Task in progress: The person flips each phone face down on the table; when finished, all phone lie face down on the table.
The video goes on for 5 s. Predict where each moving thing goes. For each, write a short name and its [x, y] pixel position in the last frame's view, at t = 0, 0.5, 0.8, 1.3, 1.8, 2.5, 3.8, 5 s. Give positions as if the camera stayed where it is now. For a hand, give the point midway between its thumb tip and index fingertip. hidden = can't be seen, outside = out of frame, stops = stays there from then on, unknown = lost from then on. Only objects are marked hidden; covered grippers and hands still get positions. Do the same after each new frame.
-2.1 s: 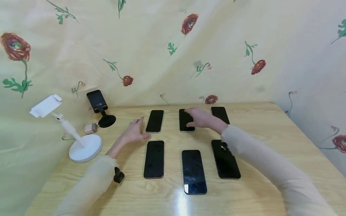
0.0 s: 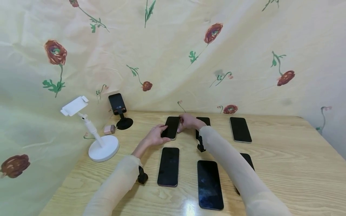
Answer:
right hand: [183, 126] [179, 126] [181, 123] [182, 123] [182, 123] [179, 122] [173, 122] [172, 126]

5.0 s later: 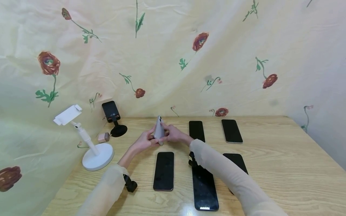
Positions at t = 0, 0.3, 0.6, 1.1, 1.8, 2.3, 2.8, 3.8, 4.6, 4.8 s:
left hand: [164, 132] [163, 133] [161, 133] [161, 134] [161, 135] [160, 137] [160, 139] [182, 136] [202, 135] [202, 136]
right hand: [165, 130] [166, 131] [166, 132] [166, 134] [166, 135] [166, 136] [167, 137] [203, 123] [209, 127] [208, 128]

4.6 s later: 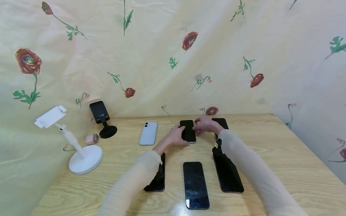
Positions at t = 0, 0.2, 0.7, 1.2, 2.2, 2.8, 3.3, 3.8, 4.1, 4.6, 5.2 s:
white-backed smartphone: [188, 131] [188, 132] [188, 131] [188, 130] [186, 128] [185, 127] [184, 127] [183, 127] stops
left hand: [193, 135] [193, 136] [193, 135] [193, 134] [192, 135] [191, 134] [191, 135] [188, 132] [189, 132] [188, 133] [188, 129]
right hand: [199, 126] [199, 128] [199, 127] [199, 125] [197, 123] [194, 122] [192, 121] [189, 120] stops

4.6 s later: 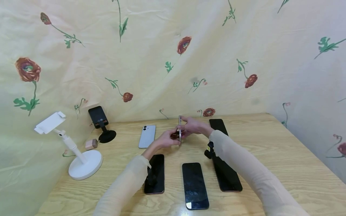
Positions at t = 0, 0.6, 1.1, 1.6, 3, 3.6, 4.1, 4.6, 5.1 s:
left hand: [186, 134] [185, 131] [184, 130] [182, 129] [179, 131] [178, 133] [179, 134] [180, 138] [178, 137]
right hand: [185, 122] [184, 121] [183, 122] [181, 123] [182, 130] [182, 132] stops

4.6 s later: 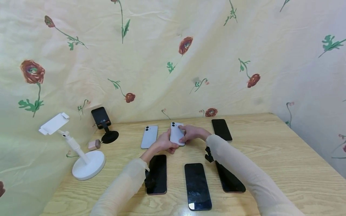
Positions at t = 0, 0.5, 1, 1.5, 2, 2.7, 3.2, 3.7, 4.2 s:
left hand: [182, 138] [180, 138] [181, 138] [182, 138] [182, 139] [183, 142] [188, 136] [219, 133] [227, 132]
right hand: [185, 134] [185, 134] [185, 134] [185, 135] [185, 135] [186, 135] [205, 131] [232, 122] [232, 125]

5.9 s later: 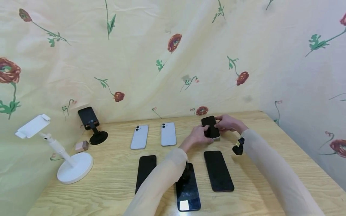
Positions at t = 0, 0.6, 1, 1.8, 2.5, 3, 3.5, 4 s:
white-backed smartphone: [210, 128] [208, 125] [207, 125] [204, 126] [202, 127] stops
left hand: [217, 133] [216, 129] [216, 128] [212, 125] [209, 126] [207, 127] [205, 128] [204, 130]
right hand: [221, 123] [218, 119] [217, 120] [212, 121] [209, 123] [206, 124] [206, 126] [208, 129]

